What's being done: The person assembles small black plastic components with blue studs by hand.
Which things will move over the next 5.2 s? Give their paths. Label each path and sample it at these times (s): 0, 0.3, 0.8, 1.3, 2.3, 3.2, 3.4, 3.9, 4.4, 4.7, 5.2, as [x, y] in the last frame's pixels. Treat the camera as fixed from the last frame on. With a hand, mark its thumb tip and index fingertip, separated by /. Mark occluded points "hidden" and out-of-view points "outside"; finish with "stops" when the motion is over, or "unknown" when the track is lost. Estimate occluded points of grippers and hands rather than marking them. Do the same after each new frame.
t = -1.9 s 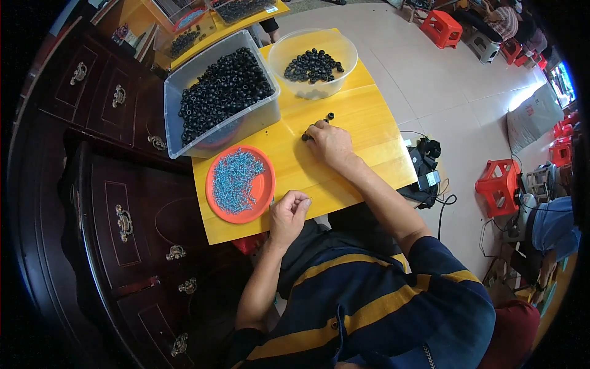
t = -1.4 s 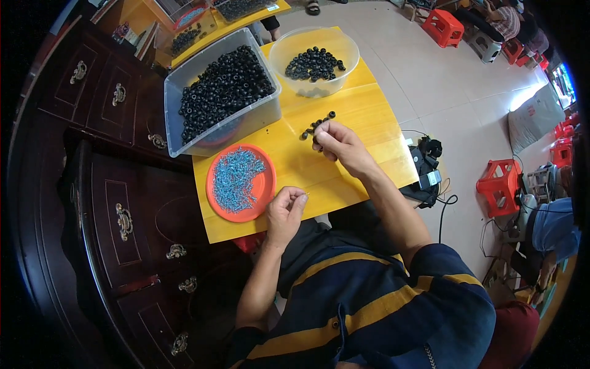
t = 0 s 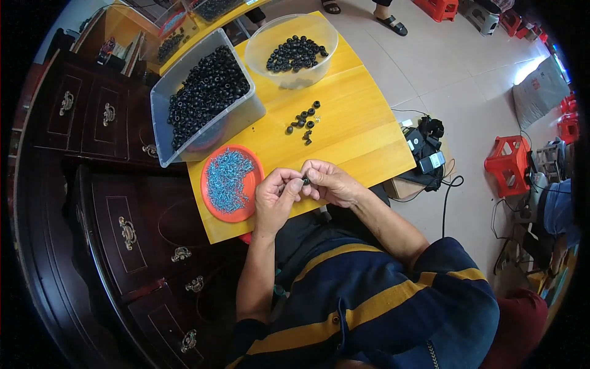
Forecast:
round black plastic cap: [306, 180] [305, 177] [327, 158] [324, 158] [313, 165] [300, 160] [293, 159] [286, 163] [296, 169] stops
small black plastic insert: [308, 142] [308, 142] hidden hidden hidden hidden hidden hidden [285, 174] [288, 173] [290, 174]
left hand: [300, 180]/[300, 178] [302, 177]/[302, 172] [309, 152]/[307, 140] [310, 158]/[306, 154] [309, 172]/[309, 163] [301, 170]/[300, 165] [294, 169]/[292, 164] [277, 172]/[276, 160] [283, 177]/[282, 170] stops
right hand: [310, 170]/[306, 180] [310, 169]/[303, 176] [336, 153]/[327, 154] [333, 153]/[321, 153] [320, 160]/[311, 157] [306, 158]/[300, 155] [301, 157]/[295, 155] [293, 159]/[288, 159] [303, 166]/[296, 165] stops

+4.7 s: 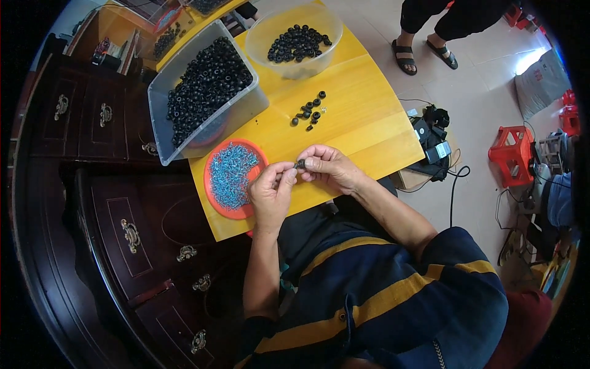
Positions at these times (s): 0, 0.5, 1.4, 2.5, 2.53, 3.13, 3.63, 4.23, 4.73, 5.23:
round black plastic cap: [301, 164] [301, 166] [303, 173] [302, 177] [302, 179] [302, 184] [308, 187] [313, 191] stops
left hand: [292, 171]/[290, 164] [292, 170]/[293, 164] [300, 180]/[296, 166] [296, 185]/[292, 176] [297, 186]/[294, 176] [305, 195]/[302, 176] [308, 192]/[307, 176] [313, 196]/[312, 181] [312, 195]/[311, 176] [317, 194]/[313, 174]
right hand: [309, 160]/[302, 159] [309, 162]/[301, 161] [310, 166]/[301, 167] [306, 170]/[304, 169] [305, 171]/[304, 170] [305, 178]/[307, 175] [314, 178]/[315, 175] [316, 184]/[318, 177] [312, 183]/[312, 172] [316, 181]/[319, 172]

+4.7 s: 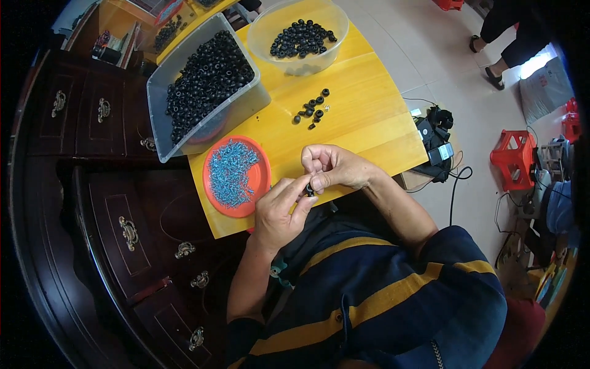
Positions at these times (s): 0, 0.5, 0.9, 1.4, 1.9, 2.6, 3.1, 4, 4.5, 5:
round black plastic cap: [310, 189] [313, 191] [298, 178] [289, 173] [300, 180] [305, 183] [302, 188] [304, 191] [299, 185] [297, 190]
left hand: [312, 196]/[312, 177] [317, 195]/[314, 176] [299, 182]/[293, 169] [285, 179]/[282, 172] [293, 185]/[293, 177] [302, 192]/[299, 173] [304, 199]/[303, 176] [309, 196]/[307, 178] [304, 193]/[301, 175] [304, 192]/[300, 180]
right hand: [313, 184]/[313, 173] [317, 183]/[321, 173] [300, 167]/[298, 166] [294, 175]/[290, 172] [303, 170]/[296, 178] [310, 174]/[303, 181] [307, 179]/[301, 186] [310, 184]/[305, 191] [309, 176]/[303, 186] [307, 182]/[299, 190]

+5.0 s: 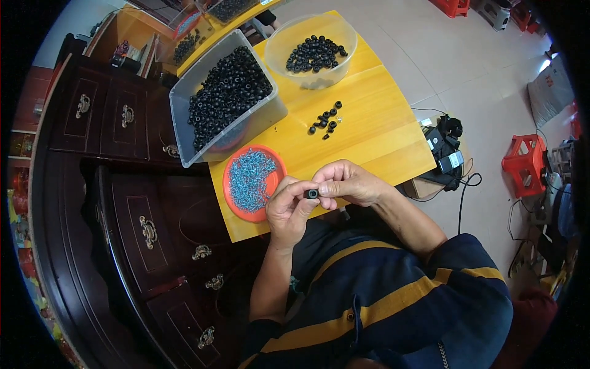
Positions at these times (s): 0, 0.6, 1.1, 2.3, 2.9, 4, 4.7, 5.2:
round black plastic cap: [312, 194] [313, 193] [304, 110] hidden hidden hidden hidden hidden
round black plastic cap: [312, 130] [312, 130] [312, 130] [312, 130] [312, 131] [345, 147] [349, 147] [359, 145]
left hand: [318, 196]/[315, 185] [319, 197]/[314, 184] [317, 207]/[315, 192] [316, 204]/[319, 195] [318, 137]/[310, 124] [338, 142]/[341, 139] [334, 126]/[334, 121] [327, 148]/[324, 145]
right hand: [321, 186]/[313, 194] [321, 188]/[311, 192] [307, 111]/[307, 111] [348, 129]/[349, 147] [350, 139]/[352, 149] [345, 149]/[345, 144] [345, 154]/[345, 146] [362, 146]/[355, 142]

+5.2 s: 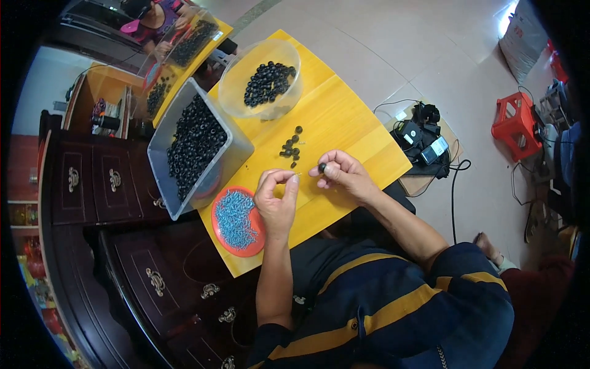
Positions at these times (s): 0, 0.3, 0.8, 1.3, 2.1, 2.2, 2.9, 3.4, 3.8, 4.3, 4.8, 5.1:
round black plastic cap: [322, 168] [313, 193] [302, 208] [306, 182] [308, 186] [308, 186] [304, 196] [302, 198] [303, 201] [305, 217] [305, 248] [304, 262]
small black plastic insert: [293, 165] [293, 165] [293, 165] [293, 165] hidden hidden [300, 195] [299, 198] hidden hidden hidden hidden
left hand: [293, 178]/[289, 175] [306, 198]/[301, 195] [304, 208]/[301, 202] [289, 183]/[283, 174] [291, 186]/[291, 179] [296, 188]/[294, 182] [298, 197]/[296, 192] [299, 199]/[297, 193] [302, 202]/[299, 196] [311, 220]/[307, 205] [318, 246]/[313, 227] [323, 258]/[314, 241]
right hand: [328, 167]/[320, 164] [322, 187]/[314, 185] [313, 196]/[303, 195] [317, 174]/[309, 174] [318, 177]/[310, 178] [318, 178]/[309, 178] [314, 187]/[305, 186] [312, 188]/[304, 188] [312, 191]/[305, 191] [312, 206]/[305, 202] [314, 240]/[314, 222] [318, 251]/[319, 231]

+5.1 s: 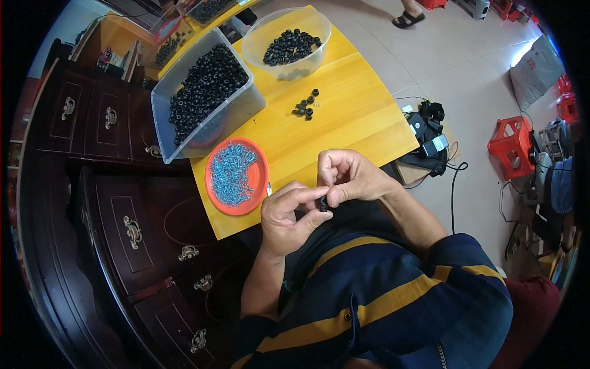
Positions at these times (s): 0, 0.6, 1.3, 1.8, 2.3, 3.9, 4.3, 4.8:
round black plastic cap: [322, 204] [322, 209] [311, 206] [307, 206] [306, 205] [301, 184] [300, 131] hidden
left hand: [331, 214]/[327, 191] [329, 213]/[324, 189] [320, 208]/[312, 190] [316, 206]/[309, 192] [314, 204]/[308, 189] [306, 186]/[299, 172] [300, 185]/[294, 175] [321, 183]/[320, 183]
right hand: [330, 202]/[331, 184] [328, 205]/[335, 186] [319, 200]/[322, 188] [322, 189]/[319, 182] [319, 191]/[318, 186] [306, 179]/[304, 187] [303, 128]/[303, 131] [324, 70]/[324, 65]

